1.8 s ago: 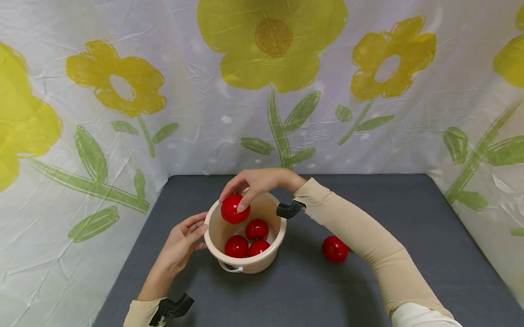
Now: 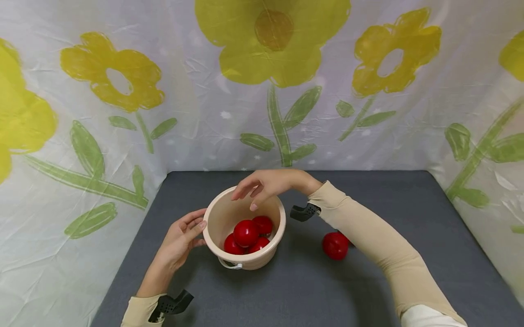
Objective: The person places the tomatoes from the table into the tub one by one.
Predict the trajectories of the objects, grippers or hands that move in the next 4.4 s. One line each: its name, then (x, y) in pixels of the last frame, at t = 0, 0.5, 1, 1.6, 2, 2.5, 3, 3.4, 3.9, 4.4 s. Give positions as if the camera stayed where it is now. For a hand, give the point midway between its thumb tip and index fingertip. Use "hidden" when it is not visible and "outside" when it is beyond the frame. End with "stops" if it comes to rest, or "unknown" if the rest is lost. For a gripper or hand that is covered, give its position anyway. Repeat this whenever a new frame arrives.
red tomato with green stem: hidden (353, 231) (353, 231) (353, 231) (353, 230) (353, 224) (346, 202) (326, 184) (299, 176) (267, 182)
right hand: (238, 203) (287, 195) (326, 208) (338, 225) (339, 229) (340, 221) (333, 197) (314, 181) (288, 173) (256, 179)

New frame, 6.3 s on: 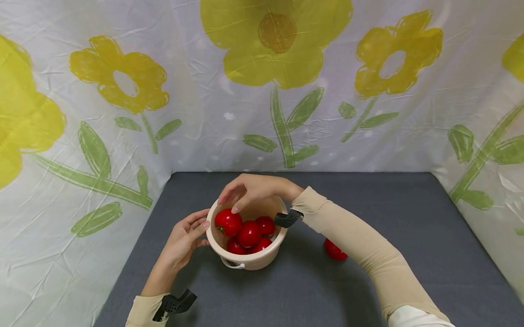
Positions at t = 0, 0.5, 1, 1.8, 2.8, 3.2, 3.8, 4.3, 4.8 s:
red tomato: (336, 249) (336, 249) (336, 249) (336, 249) (337, 247) (337, 247) (333, 227) (303, 196) (266, 188)
right hand: (222, 207) (234, 200) (262, 190) (315, 215) (327, 242) (327, 243) (322, 222) (294, 190) (257, 182)

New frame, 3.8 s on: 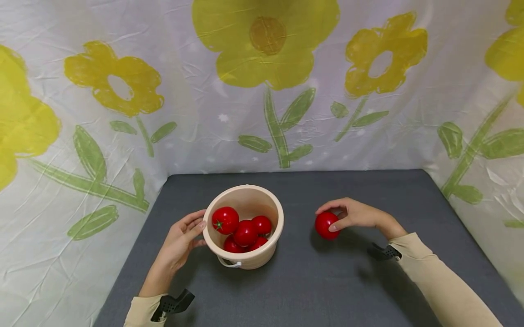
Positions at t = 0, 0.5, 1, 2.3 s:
red tomato: (327, 224) (297, 194) (261, 187) (253, 208)
right hand: (317, 220) (288, 189) (252, 182) (231, 196)

